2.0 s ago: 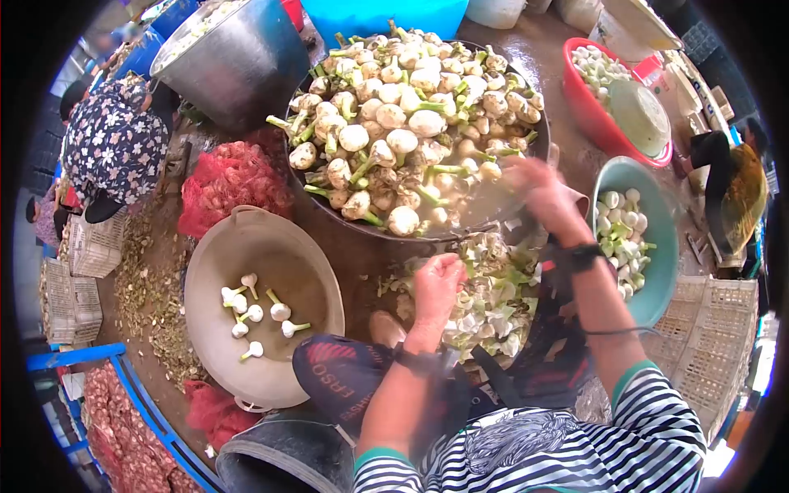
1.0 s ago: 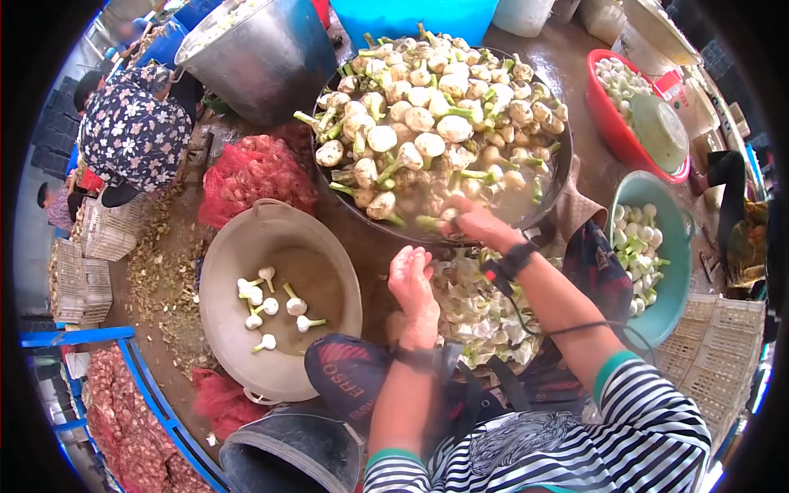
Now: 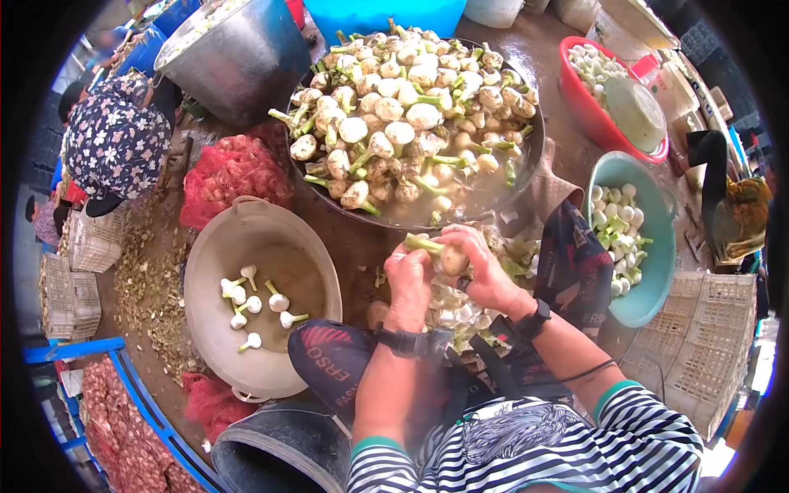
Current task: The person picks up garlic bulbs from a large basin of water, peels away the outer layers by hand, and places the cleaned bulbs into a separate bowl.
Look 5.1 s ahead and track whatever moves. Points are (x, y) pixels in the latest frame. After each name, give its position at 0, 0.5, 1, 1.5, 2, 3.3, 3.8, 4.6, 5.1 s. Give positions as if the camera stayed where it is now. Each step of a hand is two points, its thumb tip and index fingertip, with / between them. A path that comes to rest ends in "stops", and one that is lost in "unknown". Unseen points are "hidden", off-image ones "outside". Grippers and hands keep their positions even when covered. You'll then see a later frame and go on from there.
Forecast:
garlic bulb with green stem: (450, 259) (456, 241) (512, 217) (485, 258) (523, 233) (523, 233) (499, 261) (494, 246) (494, 222)
left hand: (425, 252)/(425, 235) (428, 261)/(425, 240) (437, 258)/(443, 246) (469, 262)/(467, 266) (469, 278)/(457, 287) (461, 276)/(459, 284) (486, 273)/(482, 254) (480, 253)/(464, 240) (471, 254)/(473, 251)
right hand: (454, 276)/(444, 239) (459, 231)/(460, 215) (527, 184)/(501, 191) (473, 240)/(469, 252) (547, 192)/(512, 199) (544, 200)/(511, 200) (502, 221)/(467, 235) (506, 208)/(476, 217) (514, 195)/(489, 198)

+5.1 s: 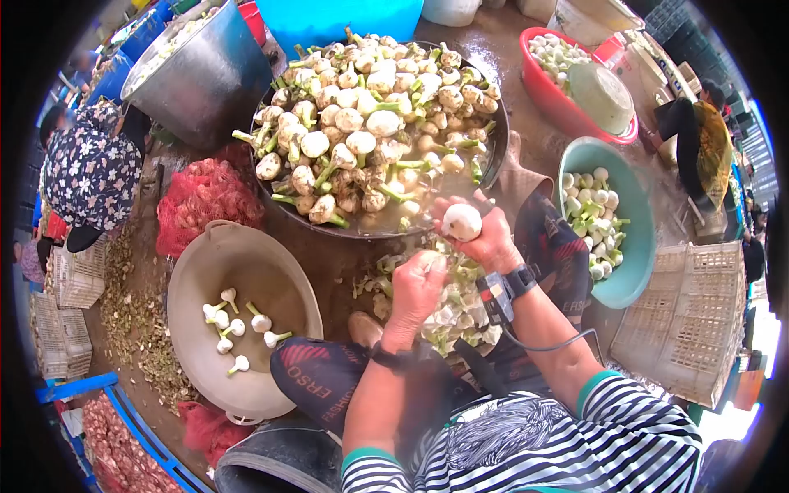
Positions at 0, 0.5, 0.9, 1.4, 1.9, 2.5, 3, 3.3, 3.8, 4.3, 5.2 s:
garlic bulb with green stem: hidden hidden hidden (409, 222) (419, 260) (436, 266) (470, 232) (450, 245) (438, 253) (516, 215) (403, 246)
left hand: (440, 257)/(442, 254) (459, 279)/(447, 262) (454, 276)/(447, 262) (420, 233)/(410, 222) (416, 265)/(423, 263) (403, 268)/(405, 257) (442, 272)/(434, 253) (438, 262)/(432, 261) (431, 263)/(432, 266) (436, 301)/(434, 298) (395, 254)/(392, 223)
right hand: (479, 192)/(454, 198) (574, 136)/(574, 134) (453, 181)/(448, 175) (436, 246)/(433, 240) (429, 280)/(423, 257) (441, 271)/(445, 249) (478, 199)/(459, 209) (439, 244)/(432, 239) (432, 251)/(431, 259) (535, 188)/(489, 182) (472, 245)/(452, 239)

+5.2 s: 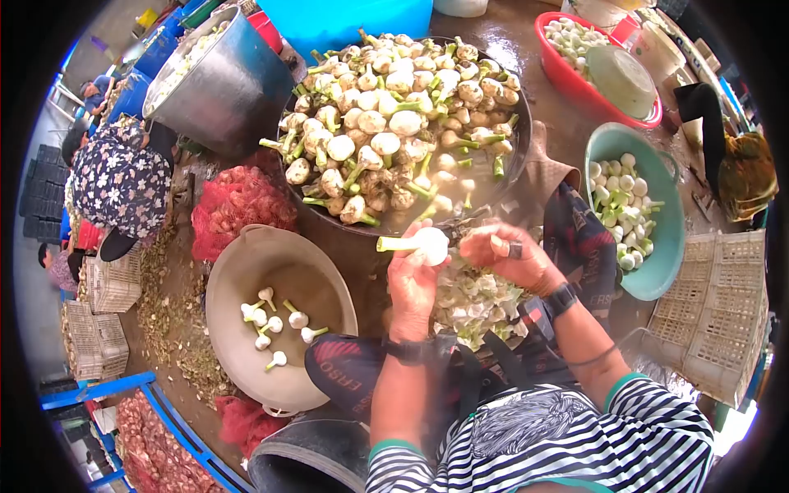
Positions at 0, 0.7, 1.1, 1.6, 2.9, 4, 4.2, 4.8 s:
garlic bulb with green stem: (427, 245) (358, 266) (383, 256) (374, 252) (418, 202) stops
garlic bulb with green stem: (353, 210) (334, 205) (385, 202) hidden (448, 253) (478, 252) (476, 256) (508, 221)
left hand: (420, 252)/(417, 222) (334, 261)/(342, 254) (362, 246)/(366, 242) (345, 251)/(366, 237) (423, 249)/(412, 235) (468, 255)/(461, 248) (467, 257)/(464, 257) (460, 276)/(456, 285)
right hand: (494, 242)/(475, 236) (351, 236)/(337, 209) (409, 203)/(396, 199) (392, 215)/(366, 211) (459, 275)/(442, 240) (469, 229)/(462, 230) (464, 235)/(464, 239) (528, 186)/(491, 197)

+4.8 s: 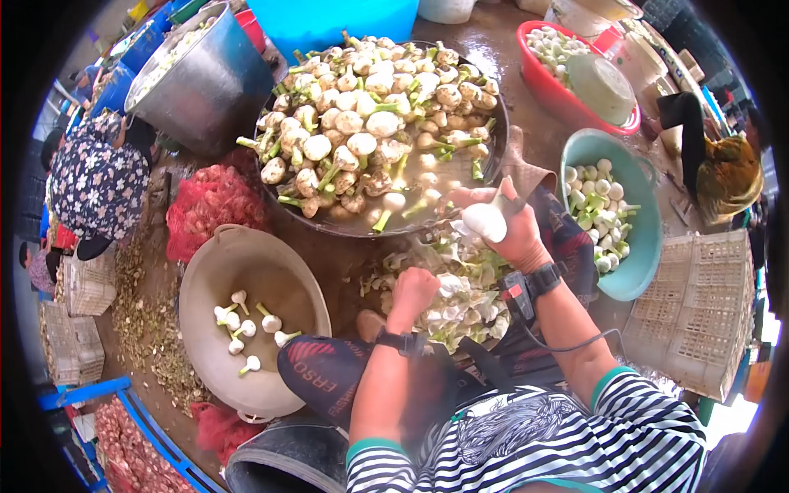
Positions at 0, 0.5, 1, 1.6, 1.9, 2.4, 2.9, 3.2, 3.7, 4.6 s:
garlic bulb with green stem: (485, 221) (451, 212) (559, 164) hidden hidden hidden hidden hidden hidden hidden
garlic bulb with green stem: hidden hidden hidden hidden (417, 213) (414, 251) (423, 242) (415, 245) (429, 248) (464, 231)
left hand: (435, 278)/(431, 287) (435, 247)/(436, 242) (433, 269)/(431, 254) (433, 252)/(435, 251) (421, 237)/(404, 222) (394, 239)/(408, 234) (402, 238)/(399, 222) (399, 246)/(390, 234) (399, 255)/(392, 237) (390, 268)/(388, 249)
right hand: (505, 185)/(468, 196) (484, 195)/(452, 191) (575, 134)/(556, 139) (420, 195)/(418, 194) (427, 185)/(424, 181) (482, 186)/(476, 193) (422, 262)/(417, 221) (431, 266)/(404, 241) (423, 272)/(415, 233) (466, 211)/(451, 212)

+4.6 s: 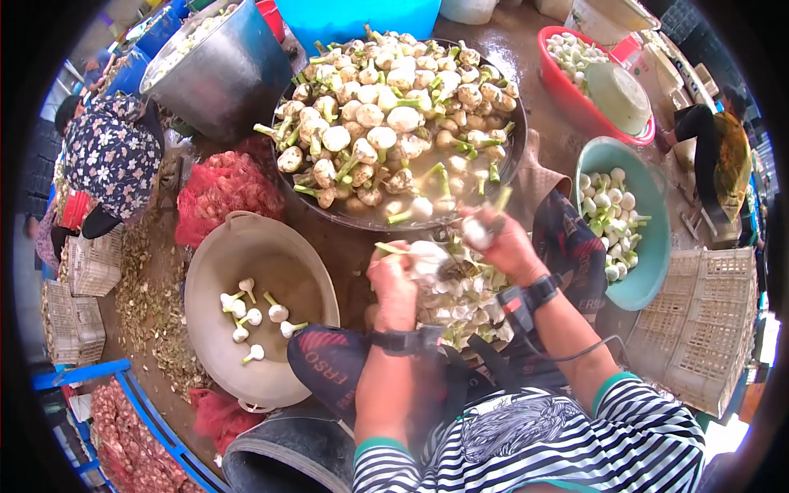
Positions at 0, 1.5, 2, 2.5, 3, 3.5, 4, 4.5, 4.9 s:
garlic bulb with green stem: (478, 230) (348, 260) (307, 325) stops
garlic bulb with green stem: hidden hidden hidden (441, 185) (442, 248) (429, 261) (446, 239) (459, 256) (493, 221)
left hand: (405, 263)/(404, 243) (428, 247)/(423, 238) (440, 244)/(440, 237) (434, 233)/(440, 232) (419, 238)/(419, 228) (420, 252)/(420, 246) (419, 255)/(416, 238) (441, 247)/(441, 227) (449, 262)/(430, 242)
right hand: (485, 210)/(470, 210) (382, 226)/(359, 212) (455, 202)/(436, 202) (452, 197)/(441, 172) (445, 262)/(442, 229) (451, 285)/(427, 255) (463, 228)/(442, 224) (455, 252)/(448, 244) (505, 209)/(492, 201)

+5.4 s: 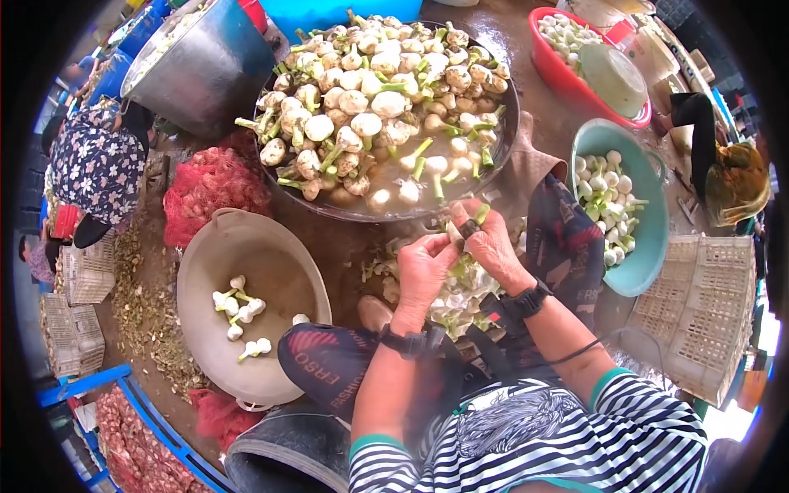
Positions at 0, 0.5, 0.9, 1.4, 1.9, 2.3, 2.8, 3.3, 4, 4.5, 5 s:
garlic bulb with green stem: (435, 166) (435, 166) (435, 166) (435, 166) (435, 166) (424, 162) (439, 195) (448, 195) (245, 280) stops
garlic bulb with green stem: (466, 237) (488, 225) (488, 225) (516, 196) hidden hidden hidden hidden hidden hidden hidden
garlic bulb with green stem: hidden hidden hidden hidden hidden hidden hidden hidden (404, 199) (398, 225) (416, 247)
left hand: (456, 242)/(455, 238) (427, 243)/(429, 249) (448, 248)/(429, 210) (414, 233)/(413, 230) (437, 247)/(436, 242) (438, 236)/(438, 226) (421, 225)/(421, 213) (418, 220)/(424, 215) (328, 237)/(345, 221) (393, 222)/(387, 211) (398, 239)/(401, 224)
right hand: (454, 210)/(452, 214) (497, 183)/(448, 196) (504, 176)/(450, 183) (531, 157)/(501, 171) (457, 156)/(451, 146) (430, 170)/(422, 160) (460, 206)/(435, 154) (454, 215)/(451, 147) (403, 201)/(405, 186) (405, 236)/(392, 209) (436, 263)/(410, 225)

